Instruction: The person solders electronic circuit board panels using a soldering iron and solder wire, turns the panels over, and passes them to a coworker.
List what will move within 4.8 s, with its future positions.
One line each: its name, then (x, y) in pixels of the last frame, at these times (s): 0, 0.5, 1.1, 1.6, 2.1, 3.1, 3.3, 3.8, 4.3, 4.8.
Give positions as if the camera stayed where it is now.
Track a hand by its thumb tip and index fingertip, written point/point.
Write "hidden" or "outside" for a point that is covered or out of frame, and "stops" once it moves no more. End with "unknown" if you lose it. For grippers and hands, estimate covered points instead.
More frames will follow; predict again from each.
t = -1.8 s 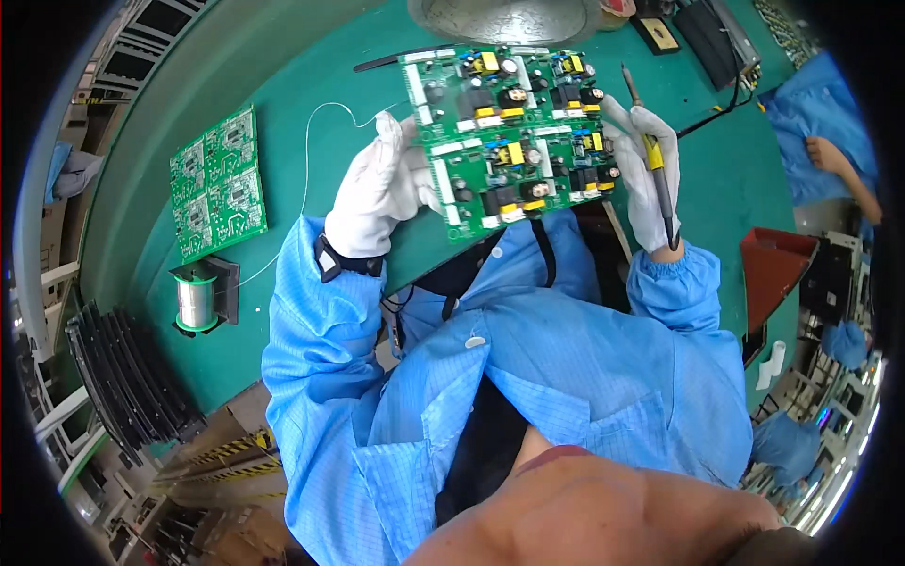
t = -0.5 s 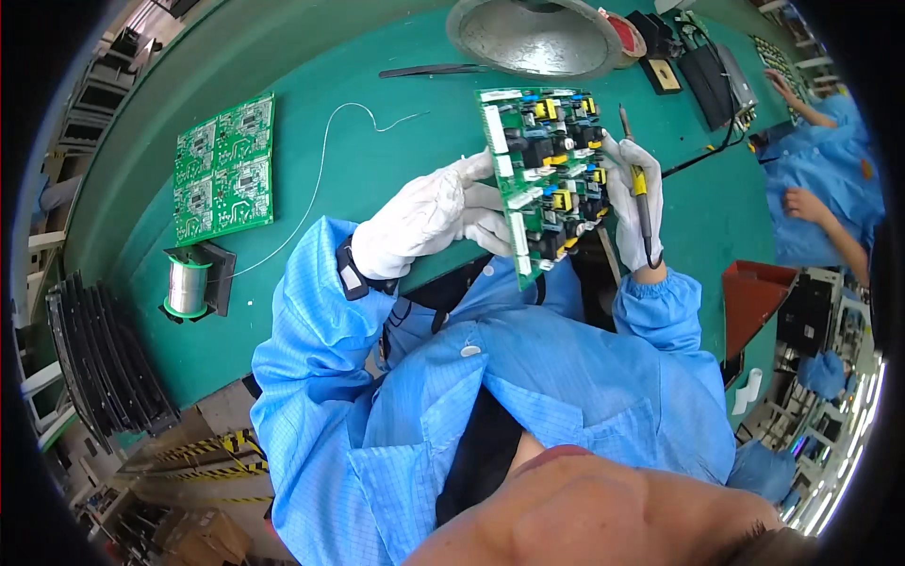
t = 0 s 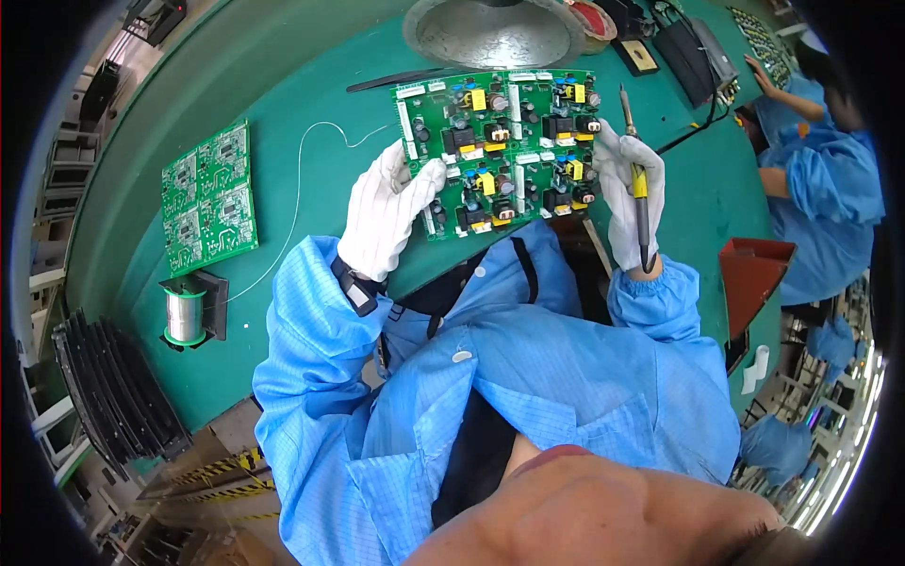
green circuit board panel: (501, 150) (496, 151) (494, 157) (498, 156) (489, 151) (492, 168) (497, 164) (481, 170) (479, 170) (479, 150)
yellow and black soldering iron: (639, 180) (650, 183) (661, 195) (664, 194) (658, 188) (648, 178) (654, 178) (729, 68) (672, 47) (672, 47)
left hand: (446, 163)/(438, 146) (433, 159)/(428, 147) (423, 162)/(422, 152) (412, 159)/(415, 160) (412, 160)/(410, 131) (415, 155)/(424, 149) (415, 153)/(428, 146) (411, 153)/(423, 146) (405, 147)/(420, 144) (371, 133)/(422, 135)
right hand: (605, 173)/(622, 144) (623, 173)/(637, 145) (630, 188)/(646, 149) (633, 186)/(642, 145) (630, 181)/(637, 141) (624, 172)/(630, 136) (632, 169)/(635, 134) (706, 40)/(695, 41) (631, 65)/(617, 54) (580, 181)/(566, 154)

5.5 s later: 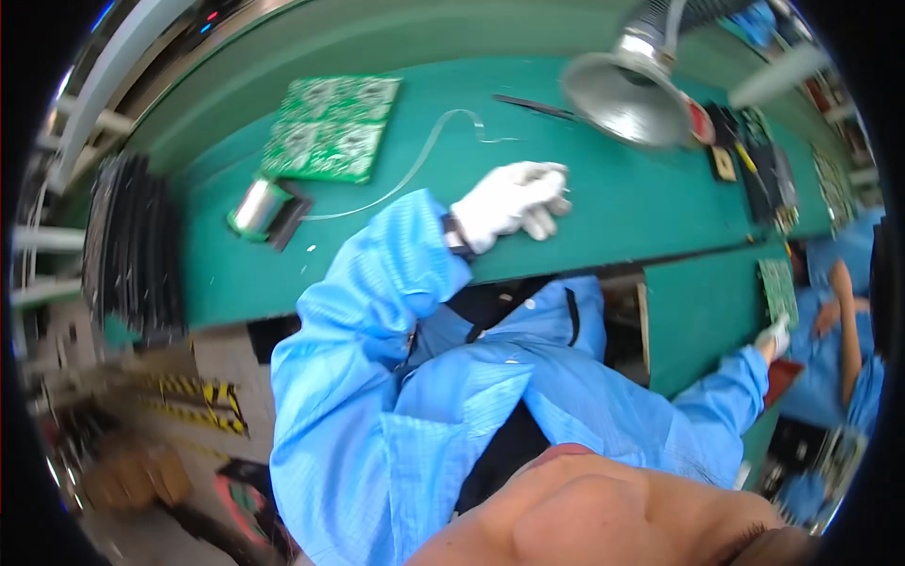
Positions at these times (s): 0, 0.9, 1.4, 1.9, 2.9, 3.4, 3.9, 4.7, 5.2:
green circuit board panel: (331, 127) (291, 124) (571, 241) (828, 400) (814, 419) (697, 345) (725, 340) (814, 411) (791, 406)
left hand: (559, 176)/(558, 173) (323, 132)/(307, 124) (501, 377)/(532, 301) (583, 339)/(635, 304) (571, 328)/(600, 316) (545, 315)/(568, 303) (543, 306)/(565, 293) (571, 320)/(591, 311) (576, 322)/(598, 314)
right hand: (783, 313)/(785, 332) (706, 215)/(701, 187) (660, 221)/(612, 208) (817, 422)/(834, 416) (797, 428)/(817, 434) (714, 320)/(747, 284) (700, 335)/(712, 310) (828, 426)/(842, 419) (817, 418)/(825, 411)

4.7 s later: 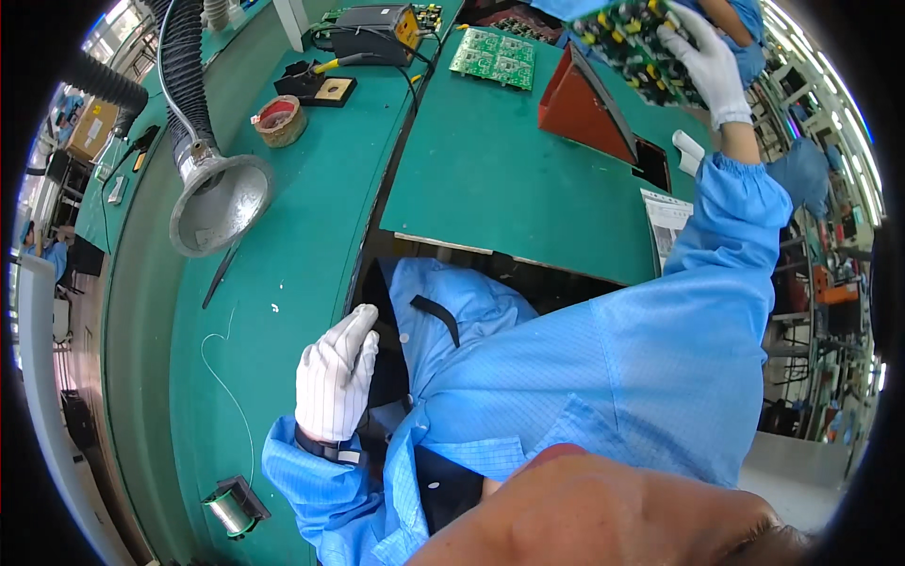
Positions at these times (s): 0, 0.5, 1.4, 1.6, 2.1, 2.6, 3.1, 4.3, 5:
green circuit board panel: (639, 50) (636, 75) (628, 79) (639, 67) (257, 296) (287, 292) (330, 226) (278, 304) (278, 304)
thin silver solder wire: (226, 389) (226, 389) (226, 389) (226, 389) (226, 389) (226, 389) (211, 352) (205, 328) (222, 459)
left hand: (368, 338)/(369, 315) (376, 331)/(379, 306) (386, 315)/(386, 293) (420, 304)/(416, 285) (354, 381)/(349, 370) (229, 319)/(217, 314) (245, 322)/(239, 321) (200, 339)/(215, 341) (255, 340)/(246, 329)
right hand: (665, 34)/(666, 10) (660, 46)/(660, 32) (626, 13)/(605, 31) (626, 0)/(600, 16) (312, 315)/(282, 272) (340, 247)/(331, 216) (363, 171)/(350, 167) (205, 316)/(216, 298) (174, 360)/(176, 323)

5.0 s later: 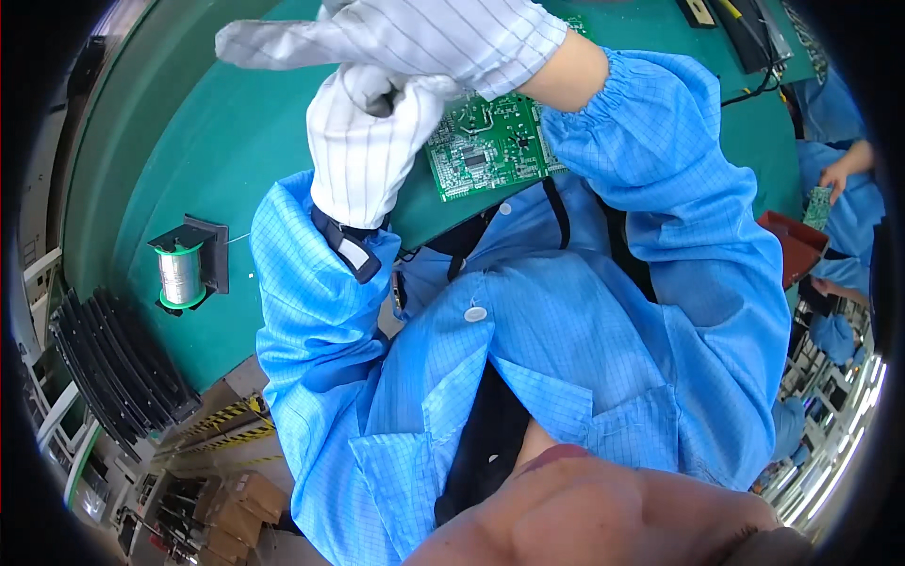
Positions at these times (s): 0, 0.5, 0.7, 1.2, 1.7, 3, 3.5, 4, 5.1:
green circuit board panel: (498, 120) (498, 120) (498, 120) (498, 120) (509, 98) (520, 101) (520, 101) (517, 100) (524, 101)
yellow and black soldering iron: (731, 8) (731, 8) (731, 8) (723, 4) (768, 90) (569, 83) (572, 68) (601, 75) (643, 96)
thin silver solder wire: (240, 238) (349, 14) (389, 38) (393, 61) (226, 258) (329, 88) (330, 88) (331, 87) (361, 70)
left hand: (426, 105)/(438, 85) (367, 35)/(346, 20) (360, 41)/(362, 37) (385, 52)/(365, 72) (407, 68)/(389, 87) (427, 77)/(412, 84) (424, 78)/(407, 80) (413, 90)/(397, 104) (464, 102)/(454, 100)
right hand: (290, 35)/outside (686, 20)/(668, 15) (763, 63)/(728, 68) (753, 19)/outside (756, 57)/(751, 48) (508, 78)/(497, 66) (510, 66)/(500, 64) (539, 69)/(520, 68) (578, 98)/(567, 85)

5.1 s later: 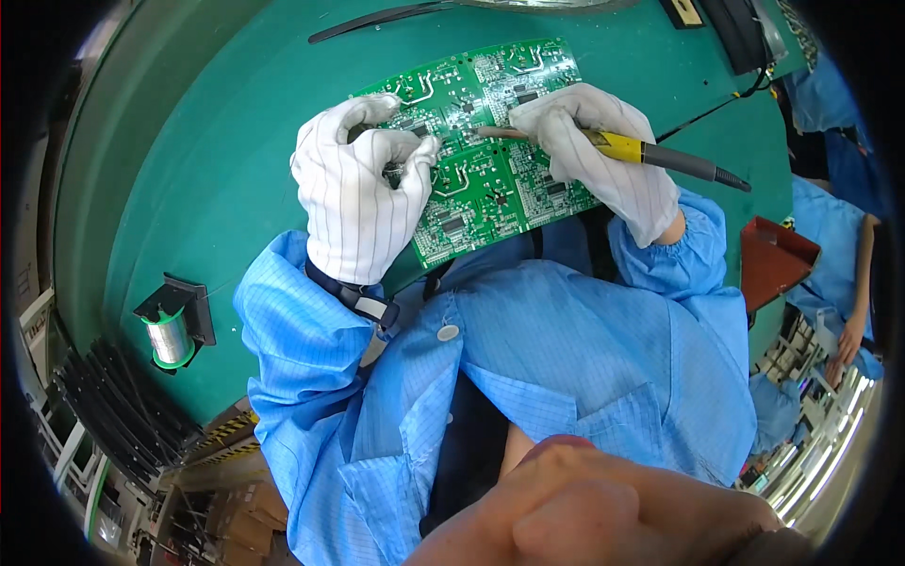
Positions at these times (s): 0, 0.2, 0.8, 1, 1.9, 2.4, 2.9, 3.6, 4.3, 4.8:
green circuit board panel: (484, 146) (484, 147) (483, 146) (483, 146) (487, 144) (488, 144) (488, 144) (488, 147) (490, 114) (486, 112)
yellow and black soldering iron: (617, 146) (608, 141) (606, 146) (606, 150) (663, 131) (587, 61) (565, 39) (687, 145) (704, 64) (606, 190)
thin silver solder wire: (308, 123) (456, 138) (458, 135) (453, 134) (294, 141) (477, 144) (476, 140) (213, 334) stops
left hand: (420, 148)/(407, 151) (429, 149)/(418, 148) (432, 147)/(426, 142) (429, 144)/(417, 144) (414, 143)/(401, 153) (457, 161)/(453, 156) (466, 162)/(457, 157) (365, 118)/(355, 139) (376, 115)/(366, 123) (382, 145)/(367, 127)
right hand: (544, 139)/(530, 127) (540, 140)/(522, 127) (531, 135)/(519, 131) (534, 134)/(523, 128) (596, 97)/(575, 79) (517, 93)/(512, 95) (504, 80)/(505, 79) (649, 111)/(629, 83) (692, 22)/(675, 9) (540, 164)/(520, 141)

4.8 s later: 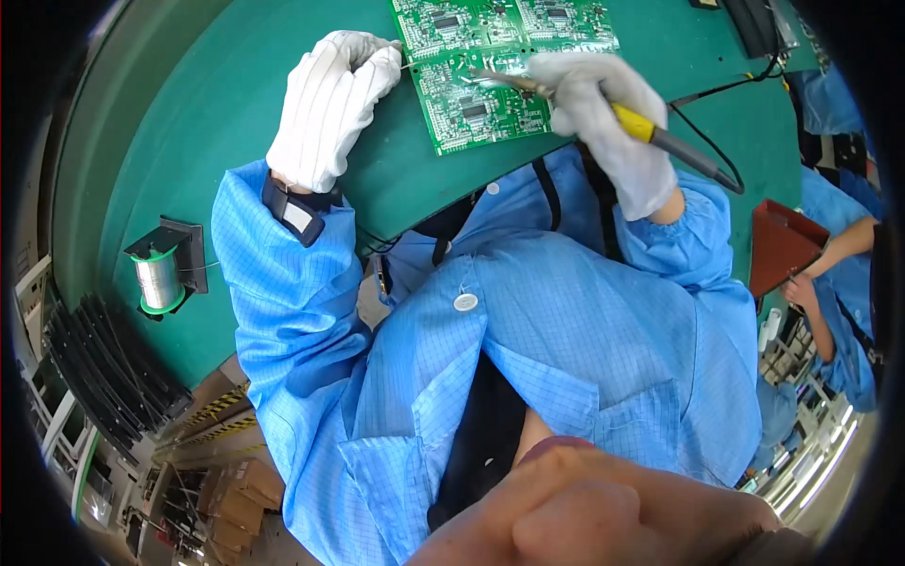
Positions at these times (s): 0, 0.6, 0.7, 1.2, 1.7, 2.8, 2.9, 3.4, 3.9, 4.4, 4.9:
yellow and black soldering iron: (632, 123) (665, 137) (670, 137) (668, 118) (577, 65) (562, 46) (563, 44) (619, 37) (648, 72) (709, 106) (723, 136)
thin silver solder wire: (206, 266) (201, 262) (202, 262) (472, 103) (219, 238) (216, 239) (216, 239) (343, 116) (212, 244) (311, 73) (331, 55)
left hand: (404, 71)/(387, 61) (409, 102)/(401, 92) (407, 103)/(414, 90) (451, 112)/(424, 115) (454, 157)/(443, 144) (451, 152)/(436, 150) (451, 151)/(437, 149) (442, 150)/(435, 145) (437, 96)/(412, 99) (412, 67)/(405, 58) (415, 56)/(394, 62)
right hand: (566, 94)/(546, 71) (603, 100)/(583, 91) (609, 96)/(588, 87) (587, 104)/(568, 70) (505, 84)/(500, 74) (496, 70)/(493, 71) (500, 69)/(493, 71) (546, 50)/(526, 51) (584, 48)/(550, 18) (676, 59)/(645, 34) (698, 89)/(672, 64)

